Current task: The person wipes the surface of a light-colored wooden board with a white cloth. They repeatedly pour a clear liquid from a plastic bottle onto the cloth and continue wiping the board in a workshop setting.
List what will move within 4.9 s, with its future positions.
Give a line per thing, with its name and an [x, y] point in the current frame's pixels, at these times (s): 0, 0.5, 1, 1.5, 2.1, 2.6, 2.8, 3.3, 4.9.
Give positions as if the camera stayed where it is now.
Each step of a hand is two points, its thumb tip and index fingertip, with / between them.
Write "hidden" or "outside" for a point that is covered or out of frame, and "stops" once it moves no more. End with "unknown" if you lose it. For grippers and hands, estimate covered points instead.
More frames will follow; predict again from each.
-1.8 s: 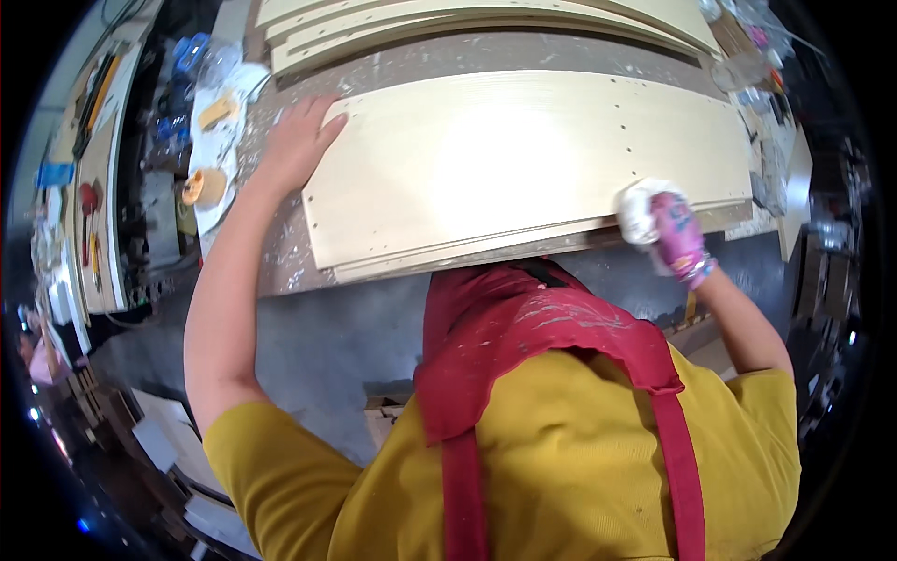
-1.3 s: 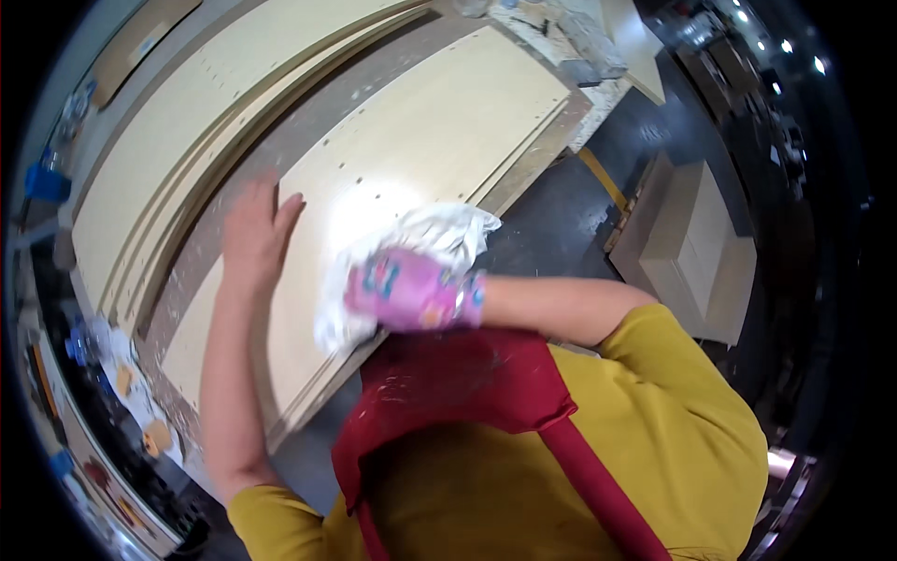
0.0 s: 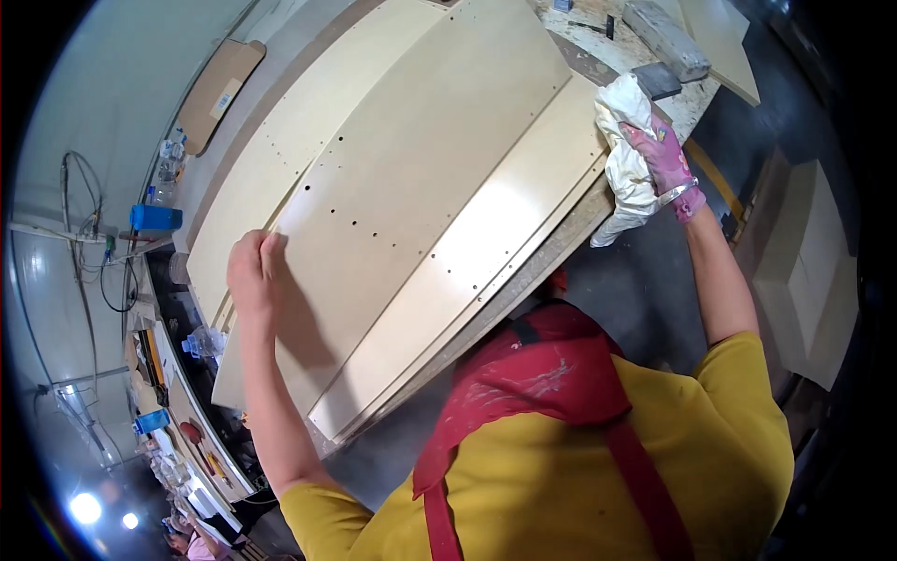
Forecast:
white cloth: [625, 154] [659, 230] [540, 168] [575, 205] [624, 91] [562, 68] [557, 68] [529, 62] [304, 384]
light wooden board with drilled holes: [385, 196] [474, 239] [469, 218] stops
left hand: [277, 235]/[270, 245] [436, 373]/[456, 331] [462, 315]/[434, 267] [457, 313]/[430, 266] [487, 197]/[464, 151] [512, 166]/[493, 126] [512, 168]/[495, 128] [522, 153]/[501, 117] [417, 330]/[419, 310]
right hand: [624, 127]/[619, 110] [657, 160]/[652, 145] [564, 205]/[557, 176] [532, 248]/[526, 237] [630, 113]/[629, 88] [580, 84]/[569, 68] [576, 87]/[565, 67] [518, 86]/[509, 70] [338, 429]/[333, 432]

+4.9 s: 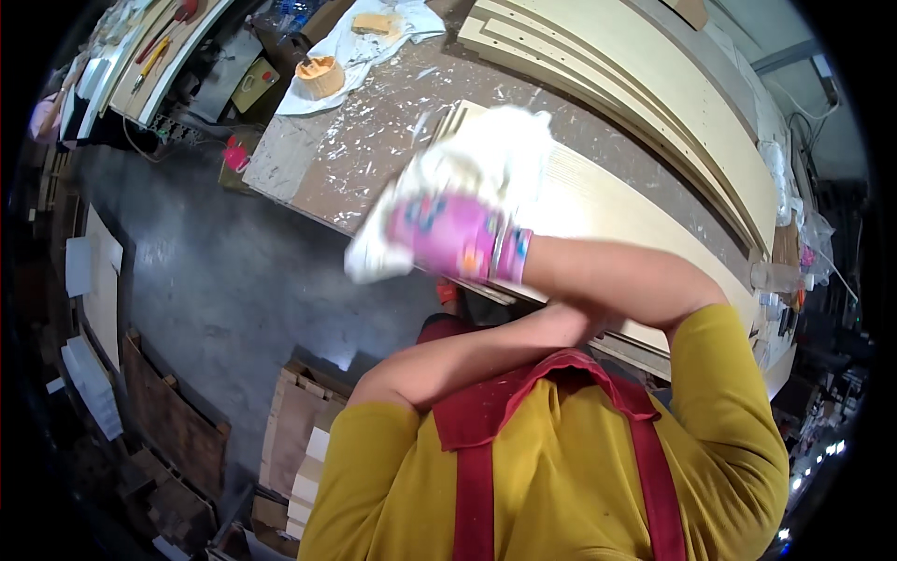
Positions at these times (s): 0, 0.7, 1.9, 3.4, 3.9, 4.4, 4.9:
white cloth: [469, 168] [585, 175] [764, 373] [708, 326] [726, 305] [693, 398] [711, 338]
light wooden board with drilled holes: [596, 224] [596, 224] [659, 278] [695, 311] [695, 311] hidden hidden
light wooden board with drilled holes: [659, 77] [659, 77] [659, 77] [683, 121] [674, 172] [635, 261] [630, 256]
left hand: [628, 313]/[636, 303] [596, 331]/[621, 292] [662, 335]/[688, 324] [674, 105]/[690, 104] [698, 215]/[717, 211] [663, 328]/[679, 325] [684, 217]/[680, 192]
right hand: [415, 243]/[402, 235] [532, 222]/[516, 200] [762, 400]/[772, 387] [735, 295]/[727, 275] [762, 278]/[751, 266] [720, 371]/[710, 367] [666, 337]/[682, 309]

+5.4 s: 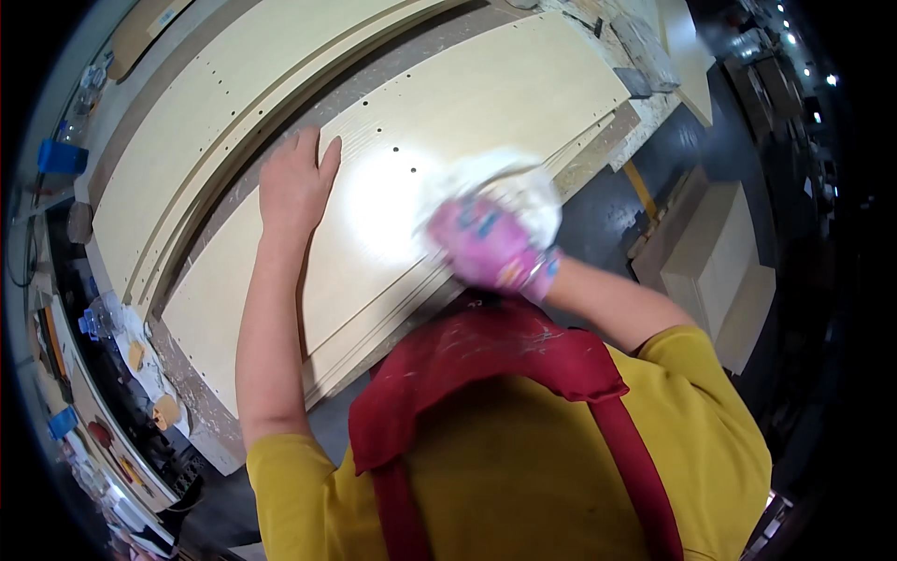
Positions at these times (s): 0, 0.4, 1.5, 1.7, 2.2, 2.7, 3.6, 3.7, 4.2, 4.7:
white cloth: [498, 189] [520, 183] [593, 99] [607, 138] [659, 91] [566, 50] [669, 103] [664, 116] [647, 175] outside
left hand: [333, 143]/[313, 140] [330, 151]/[311, 139] [480, 59]/[452, 39] [482, 57]/[452, 38] [502, 42]/[476, 14] [521, 44]/[491, 27] [577, 59]/[568, 37] [649, 114]/[631, 82] [671, 114]/[671, 142] outside
right hand: [450, 245]/[439, 227] [510, 192]/[504, 164] [585, 112]/[576, 99] [569, 123]/[555, 110] [655, 77]/[649, 61] [566, 49]/[553, 42] [677, 90]/[663, 77] [696, 106]/[673, 86] [654, 172]/[623, 152] outside

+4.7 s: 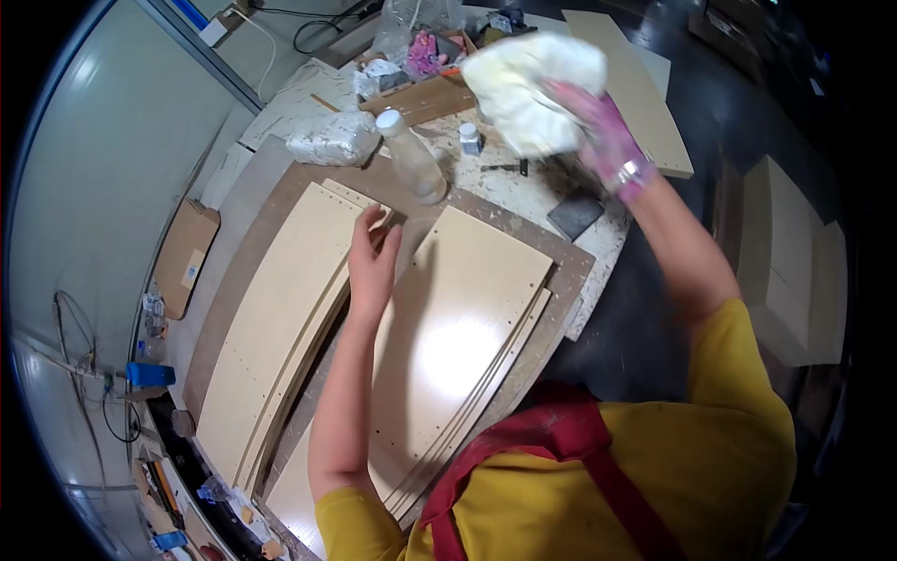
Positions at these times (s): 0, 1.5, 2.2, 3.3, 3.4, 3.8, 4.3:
white cloth: [530, 93] [537, 225] [538, 232] [565, 207] [530, 220] [492, 240] [502, 240]
clear plastic bottle with white cap: [413, 160] [459, 184] [433, 194] [416, 158] stops
left hand: [398, 229]/[381, 207] [429, 178]/[474, 153] [411, 184]/[443, 164] [438, 204]/[402, 186] [450, 250]/[423, 228] [436, 248]/[421, 241] [435, 246]/[426, 245]
right hand: [553, 84]/[535, 75] [561, 207]/[536, 196] [565, 217]/[533, 209] [571, 213]/[559, 201] [544, 230]/[539, 202] [499, 245]/[485, 216] [492, 236]/[491, 220]

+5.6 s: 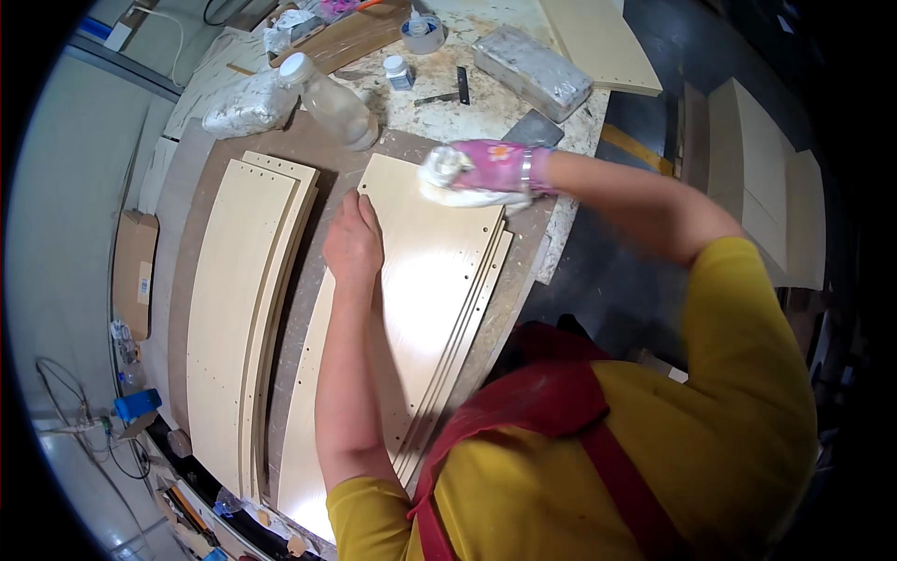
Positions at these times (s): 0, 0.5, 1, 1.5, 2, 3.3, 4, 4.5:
white cloth: [451, 180] [374, 148] [318, 305] [349, 190] [301, 378] [284, 470] [282, 471] [281, 502]
left hand: [364, 200]/[356, 194] [321, 390]/[297, 370] [387, 443]/[361, 422] [389, 438]/[362, 416] [390, 435]/[361, 413] [377, 452]/[356, 434] [374, 456]/[351, 440] [386, 451]/[359, 433]
right hand: [449, 190]/[443, 175] [396, 141]/[375, 114] [320, 296]/[318, 282] [353, 199]/[350, 181] [306, 378]/[292, 365] [289, 473]/[286, 466] [286, 469]/[283, 466] [282, 500]/[274, 492]

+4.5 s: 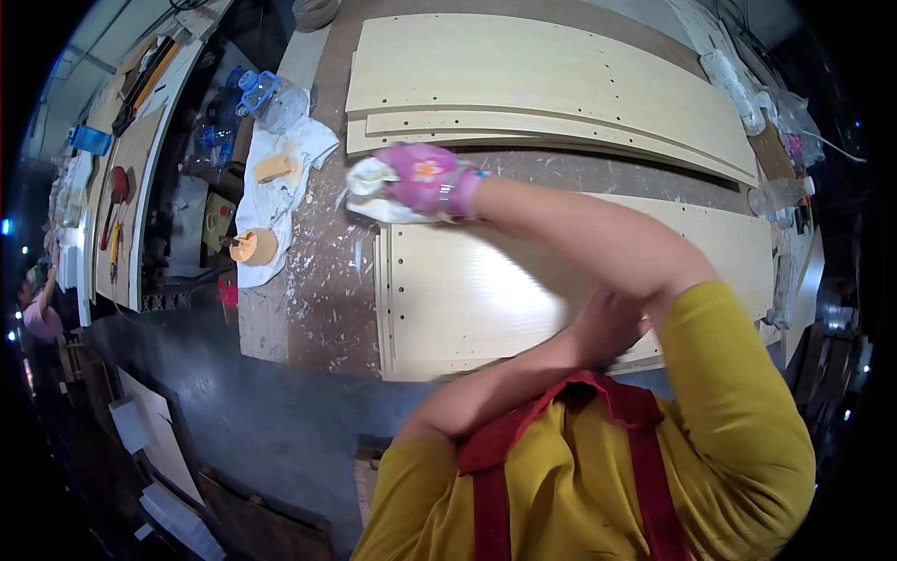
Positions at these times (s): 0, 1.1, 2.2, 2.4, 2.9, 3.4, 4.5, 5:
white cloth: [376, 192] [396, 416] [566, 335] [492, 353] [420, 350] [454, 361] [631, 327] [574, 359]
left hand: [643, 327]/[651, 292] [652, 321]/[662, 276] [456, 189]/[442, 182] [454, 191]/[440, 183] [453, 190]/[437, 183] [457, 196]/[442, 185] [520, 195]/[494, 185] [519, 197]/[492, 193]
right hand: [393, 195]/[386, 175] [397, 388]/[382, 379] [571, 348]/[566, 334] [527, 361]/[508, 350] [452, 365]/[436, 355] [472, 375]/[458, 363] [628, 361]/[618, 325] [583, 360]/[568, 347]

